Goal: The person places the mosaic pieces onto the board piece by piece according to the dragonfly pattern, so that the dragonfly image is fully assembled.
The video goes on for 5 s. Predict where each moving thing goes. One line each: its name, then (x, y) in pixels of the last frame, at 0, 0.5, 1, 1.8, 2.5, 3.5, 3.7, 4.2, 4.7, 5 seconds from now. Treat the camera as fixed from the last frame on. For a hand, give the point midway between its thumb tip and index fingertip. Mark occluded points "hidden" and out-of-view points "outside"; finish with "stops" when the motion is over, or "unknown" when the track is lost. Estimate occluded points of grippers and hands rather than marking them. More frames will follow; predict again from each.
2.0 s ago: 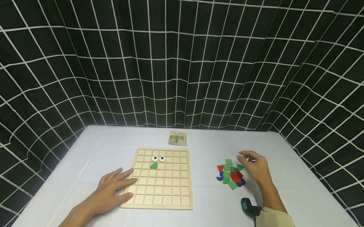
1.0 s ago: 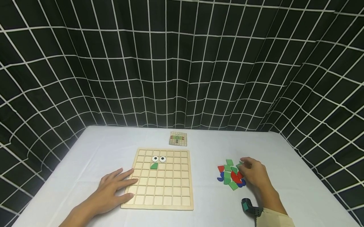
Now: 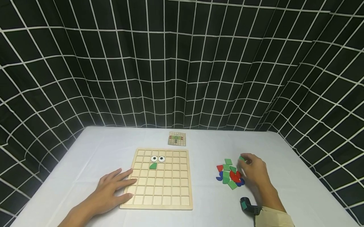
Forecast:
green quarter-circle tile: (242, 159) (237, 148) (206, 145) (168, 145) (162, 155) (161, 165) stops
right hand: (244, 158) (239, 148) (207, 145) (168, 144) (162, 155) (161, 164) (161, 162) (172, 145) (199, 143) (217, 145)

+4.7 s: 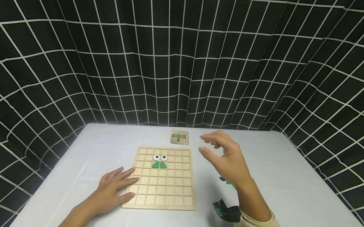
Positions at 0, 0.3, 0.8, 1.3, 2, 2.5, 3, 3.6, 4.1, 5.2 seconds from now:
green quarter-circle tile: (237, 169) (237, 169) (237, 169) (237, 169) (237, 168) (238, 165) (240, 158) (234, 150) (206, 149) (157, 155)
right hand: (204, 144) (224, 146) (239, 151) (240, 156) (241, 166) (243, 166) (243, 159) (239, 153) (211, 152) (160, 157)

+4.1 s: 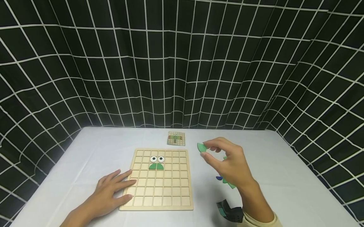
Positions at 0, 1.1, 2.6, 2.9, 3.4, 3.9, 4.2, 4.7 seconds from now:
green quarter-circle tile: (201, 148) (153, 155) (152, 172) stops
right hand: (207, 151) (157, 158) (155, 173) (155, 173) (170, 155) (204, 152) (218, 157) (228, 166)

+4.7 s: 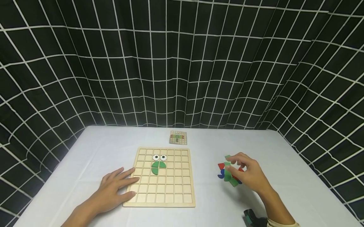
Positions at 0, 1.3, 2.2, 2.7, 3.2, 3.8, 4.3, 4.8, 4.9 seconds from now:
green quarter-circle tile: (227, 178) (227, 180) (215, 167) (192, 161) (171, 162) (162, 167) (162, 170) stops
right hand: (230, 164) (228, 182) (217, 170) (193, 163) (173, 163) (163, 167) (163, 170) stops

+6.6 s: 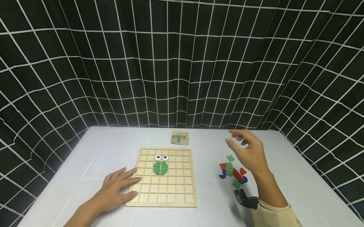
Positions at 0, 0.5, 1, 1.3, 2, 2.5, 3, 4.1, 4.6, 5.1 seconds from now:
green square tile: (230, 158) (230, 158) (230, 158) (230, 157) (232, 156) (230, 149) (215, 142) (161, 148) (152, 152) (149, 162)
right hand: (232, 136) (236, 145) (236, 155) (235, 159) (237, 159) (236, 150) (219, 144) (165, 149) (157, 153) (153, 161)

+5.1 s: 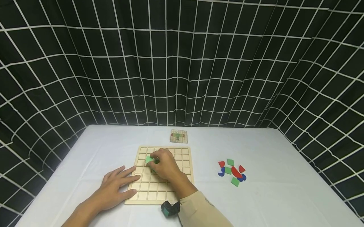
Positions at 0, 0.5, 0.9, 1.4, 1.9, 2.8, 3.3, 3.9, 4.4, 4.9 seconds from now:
green square tile: (228, 170) (228, 170) (228, 170) (228, 170) (228, 170) (228, 170) (228, 170) (228, 171) (228, 159) (219, 150)
right hand: (152, 160) (152, 162) (151, 161) (155, 155) (193, 145) (235, 153) (233, 163) (231, 171) (232, 161) (224, 152)

